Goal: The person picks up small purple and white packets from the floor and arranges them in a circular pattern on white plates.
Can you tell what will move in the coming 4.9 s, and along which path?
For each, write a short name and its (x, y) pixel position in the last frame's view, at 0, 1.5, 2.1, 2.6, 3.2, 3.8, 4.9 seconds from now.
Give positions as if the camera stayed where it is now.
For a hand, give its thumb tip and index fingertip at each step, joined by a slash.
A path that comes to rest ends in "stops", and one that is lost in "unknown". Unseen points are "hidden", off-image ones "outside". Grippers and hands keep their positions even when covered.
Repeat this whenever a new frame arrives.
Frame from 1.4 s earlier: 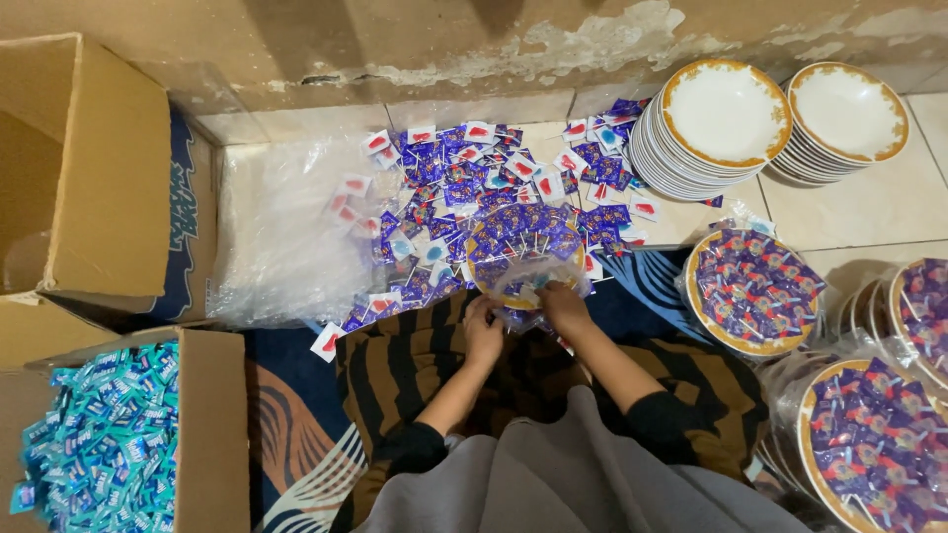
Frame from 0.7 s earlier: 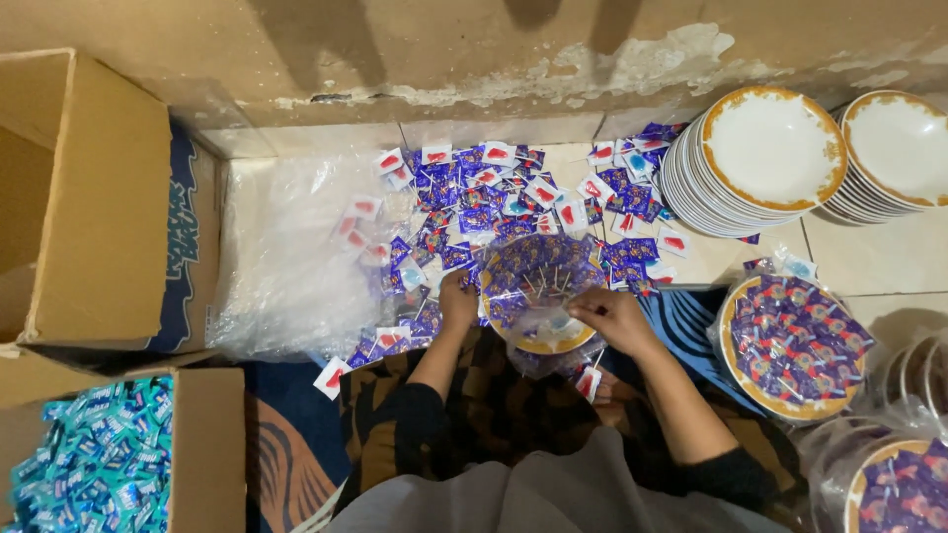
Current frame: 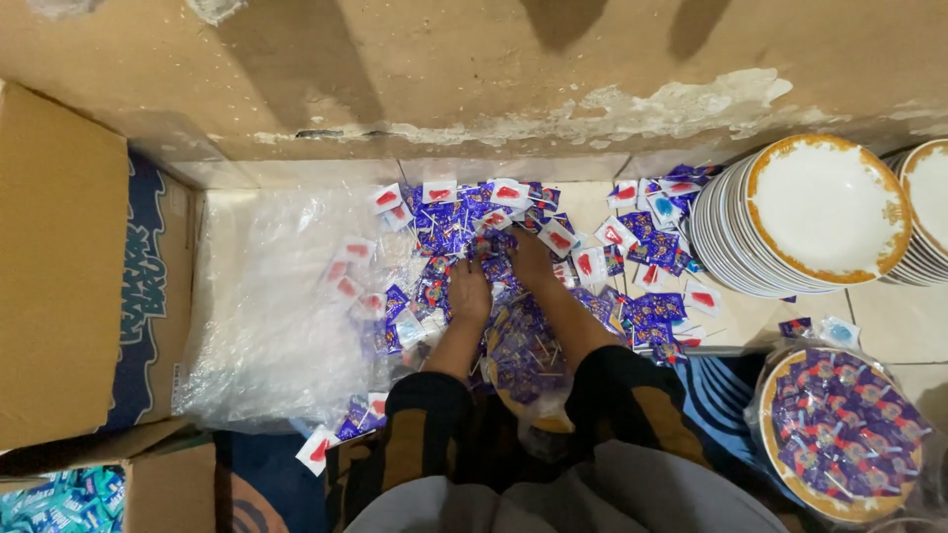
bunch of purple and white lollipop packets: hidden (470, 309) (478, 316) (533, 410) (530, 465) (493, 448) (501, 436)
left hand: (486, 283)/(477, 260) (479, 325)/(477, 309) (485, 325)/(485, 314) (543, 420)/(536, 388) (545, 479)/(518, 453) (515, 456)/(486, 438) (527, 441)/(498, 427)
right hand: (507, 245)/(508, 229) (460, 244)/(453, 214) (503, 235)/(506, 224) (576, 466)/(563, 461) (557, 522)/(564, 502) (596, 455)/(594, 452) (562, 413)/(562, 405)

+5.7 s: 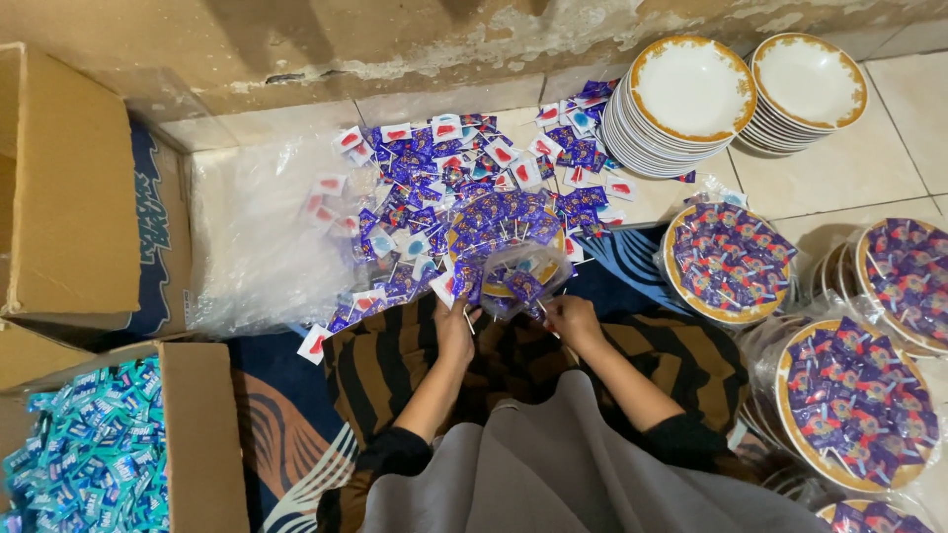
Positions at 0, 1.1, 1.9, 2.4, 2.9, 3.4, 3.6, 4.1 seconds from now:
bunch of purple and white lollipop packets: (458, 284) (477, 291) (491, 279) (486, 261) (488, 275) (491, 280) (504, 291) (536, 294)
left hand: (463, 291)/(455, 284) (484, 297)/(475, 291) (500, 284)/(489, 279) (494, 260)/(492, 258) (500, 273)/(495, 271) (500, 282)/(496, 278) (510, 295)/(508, 291) (506, 305)/(507, 303)
right hand: (544, 313)/(546, 311) (510, 272)/(521, 274) (518, 314)/(523, 312) (536, 294)/(535, 292) (530, 268)/(529, 263) (529, 267)/(535, 265) (531, 279)/(526, 272) (552, 289)/(549, 278)

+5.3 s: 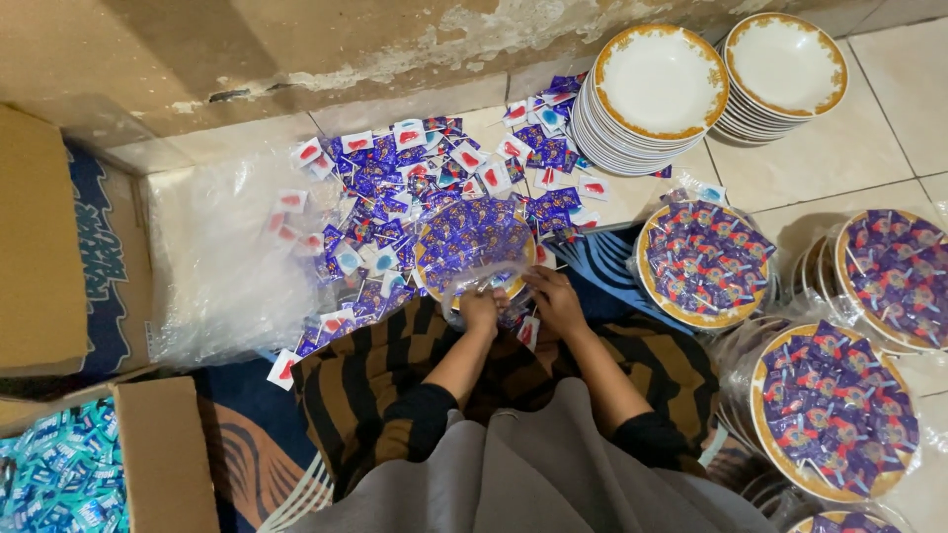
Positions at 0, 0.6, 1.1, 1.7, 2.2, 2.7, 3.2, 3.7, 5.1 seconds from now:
bunch of purple lollipop packets: (554, 212) (554, 212) (544, 211) (535, 218) (463, 338) (471, 357) (451, 355) (457, 346) (461, 329)
left hand: (490, 289)/(489, 283) (482, 326)/(486, 311) (486, 320)/(491, 306) (486, 307)/(492, 293) (464, 302)/(470, 306) (472, 359)/(473, 342) (451, 355)/(450, 340) (456, 349)/(452, 335) (464, 339)/(452, 312)
right hand: (532, 291)/(521, 277) (548, 271)/(540, 264) (544, 227)/(550, 198) (546, 205)/(538, 197) (474, 365)/(453, 326) (501, 347)/(498, 346) (482, 302)/(480, 297) (482, 301)/(478, 301) (487, 300)/(483, 292)

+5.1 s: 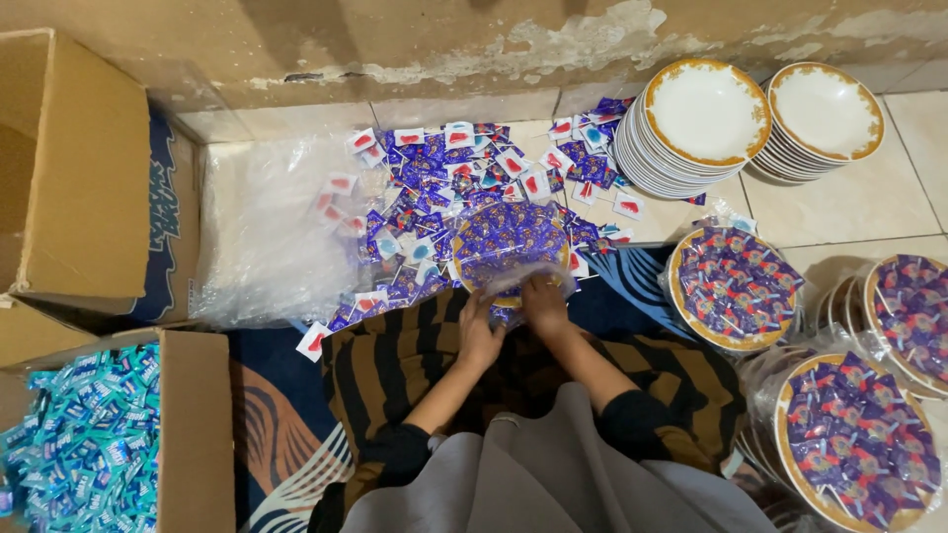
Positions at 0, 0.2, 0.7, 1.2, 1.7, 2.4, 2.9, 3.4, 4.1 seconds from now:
small bunch of purple lollipop packets: hidden hidden hidden (421, 161) (424, 155) (500, 269) (535, 293) (534, 284) hidden
left hand: (505, 326)/(495, 299) (504, 326)/(493, 298) (494, 301)/(484, 283) (444, 205)/(440, 191) (445, 168)/(435, 158) (488, 284)/(498, 265) (536, 332)/(534, 291) (538, 328)/(530, 285) (481, 303)/(487, 287)
right hand: (527, 294)/(525, 286) (520, 296)/(522, 289) (531, 311)/(529, 302) (498, 347)/(498, 346) (497, 345)/(496, 339) (513, 312)/(519, 307) (545, 292)/(545, 284) (545, 293)/(544, 285) (571, 281)/(560, 276)

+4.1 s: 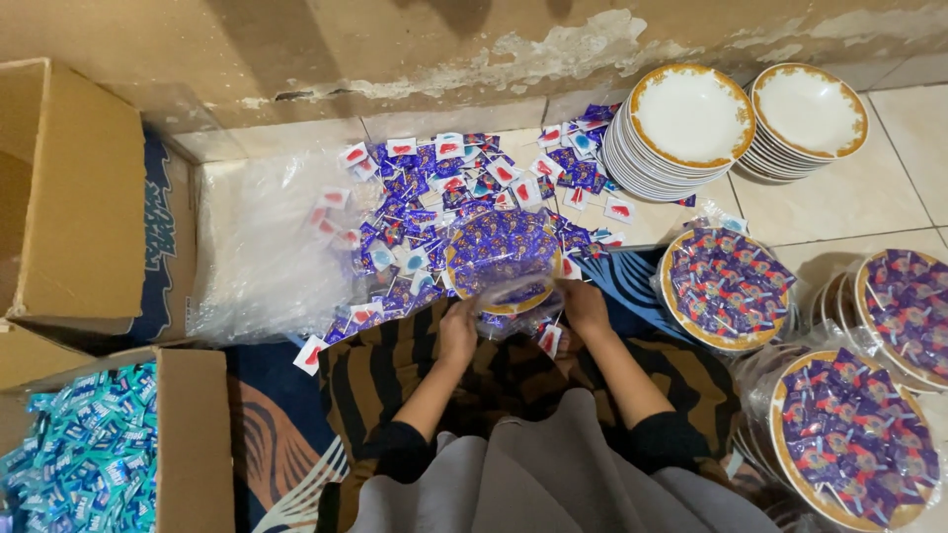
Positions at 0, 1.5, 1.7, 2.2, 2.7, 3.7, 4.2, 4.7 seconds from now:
left hand: (472, 313)/(478, 297) (456, 323)/(454, 321) (458, 328)/(456, 328) (447, 331)/(449, 333) (469, 349)/(469, 345) (462, 385)/(464, 390) (479, 382)/(471, 375) (468, 296)/(458, 293)
right hand: (562, 288)/(551, 283) (582, 309)/(583, 305) (574, 316)/(576, 311) (580, 320)/(583, 315) (551, 344)/(550, 339) (573, 370)/(569, 356) (578, 324)/(575, 320) (534, 298)/(541, 287)

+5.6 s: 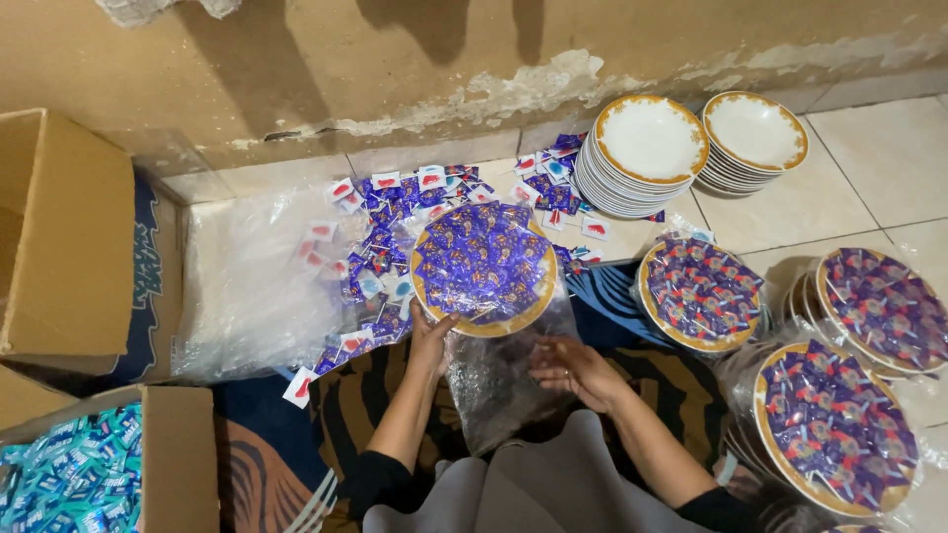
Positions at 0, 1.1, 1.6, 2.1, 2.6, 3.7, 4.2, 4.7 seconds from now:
gold-rimmed plate of purple packets in a clear bag: (483, 268) (503, 326) (492, 336) (547, 317) (659, 280) (713, 282) (710, 290) (714, 292)
left hand: (451, 315)/(424, 297) (408, 351)/(473, 354) (419, 359)/(443, 339) (476, 319)/(505, 312) (596, 281)/(597, 262) (660, 294)/(646, 265) (623, 315)/(615, 291) (470, 322)/(466, 308)
right hand: (557, 343)/(537, 344) (540, 359)/(544, 326) (532, 370)/(534, 346) (585, 363)/(572, 327) (680, 332)/(677, 301) (678, 298)/(702, 283) (674, 304)/(699, 288) (679, 307)/(704, 289)

